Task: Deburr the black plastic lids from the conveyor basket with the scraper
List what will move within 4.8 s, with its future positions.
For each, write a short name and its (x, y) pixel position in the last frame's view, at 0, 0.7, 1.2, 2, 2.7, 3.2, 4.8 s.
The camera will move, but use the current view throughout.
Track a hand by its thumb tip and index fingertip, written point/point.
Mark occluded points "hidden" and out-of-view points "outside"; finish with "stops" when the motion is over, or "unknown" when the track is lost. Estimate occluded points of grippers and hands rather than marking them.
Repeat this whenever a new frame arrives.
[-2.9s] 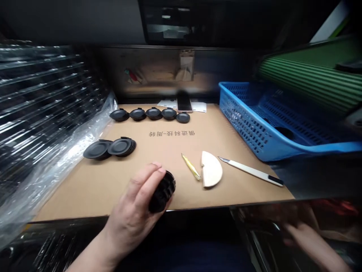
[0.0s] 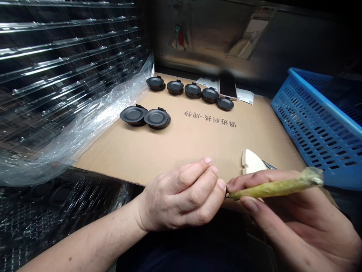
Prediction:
yellow tape-wrapped scraper: (275, 187) (260, 180) (309, 188) (261, 183) (251, 184) (259, 181) (261, 179)
stack of black plastic lids: (225, 193) (221, 190) (222, 191) (220, 193) (218, 194) (220, 190) (213, 190)
left hand: (212, 186)/(222, 189) (211, 189)/(223, 181) (212, 189)/(222, 180) (212, 190)/(222, 180) (212, 189)/(220, 180) (212, 189)/(221, 177) (220, 204)/(245, 209)
right hand: (244, 201)/(245, 192) (241, 192)/(236, 173) (260, 202)/(247, 189) (243, 196)/(228, 184) (230, 195)/(225, 201) (237, 193)/(226, 187) (246, 185)/(240, 189)

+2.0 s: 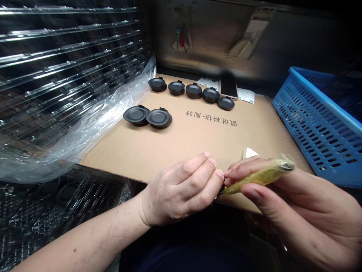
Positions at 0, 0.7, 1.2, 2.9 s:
yellow tape-wrapped scraper: (258, 177) (249, 179) (256, 175) (256, 171)
left hand: (212, 187)/(222, 177) (212, 185)/(220, 176) (212, 185)/(220, 174) (220, 200)/(244, 204)
right hand: (241, 191)/(227, 179) (229, 190)/(224, 195) (235, 187)/(225, 182) (243, 179)/(238, 183)

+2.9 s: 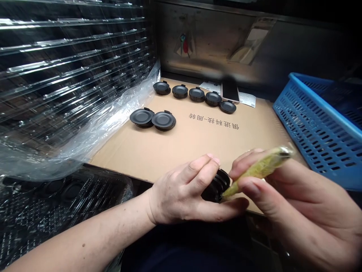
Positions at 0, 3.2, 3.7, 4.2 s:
yellow tape-wrapped scraper: (257, 171) hidden hidden (241, 181)
stack of black plastic lids: (216, 187) outside hidden hidden
left hand: (223, 200)/(246, 203) (6, 206)/outside outside (164, 138)/(149, 105)

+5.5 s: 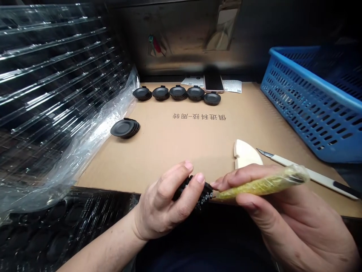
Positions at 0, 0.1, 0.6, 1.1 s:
yellow tape-wrapped scraper: (262, 185) (258, 183) (258, 187) (280, 187)
stack of black plastic lids: (198, 193) (204, 195) (208, 198) (209, 194)
left hand: (188, 188)/(200, 183) (189, 189)/(201, 185) (195, 188)/(205, 187) (201, 191)/(209, 181)
right hand: (239, 196)/(228, 187) (238, 195)/(228, 184) (231, 196)/(225, 191) (237, 201)/(231, 191)

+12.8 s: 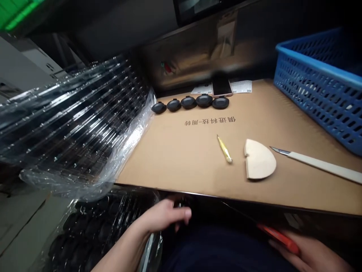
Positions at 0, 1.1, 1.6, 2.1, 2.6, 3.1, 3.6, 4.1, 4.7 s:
yellow tape-wrapped scraper: (225, 150) (225, 150) (225, 150) (225, 150) (224, 142) (249, 176) (249, 174) (236, 172) (246, 174)
red air blow gun: (278, 237) (318, 257) outside hidden hidden hidden hidden hidden hidden
stack of black plastic lids: (180, 207) (199, 202) (201, 196) (205, 185) (207, 190) (212, 190) (210, 189) stops
left hand: (194, 214)/(193, 208) (206, 203)/(202, 187) unknown
right hand: (272, 241)/(263, 234) (309, 258)/(303, 244) outside (297, 218)/(276, 204) (228, 141)/(227, 143) (231, 185)/(224, 180) (230, 186)/(225, 183) (217, 185)/(215, 187) (220, 187)/(214, 183)

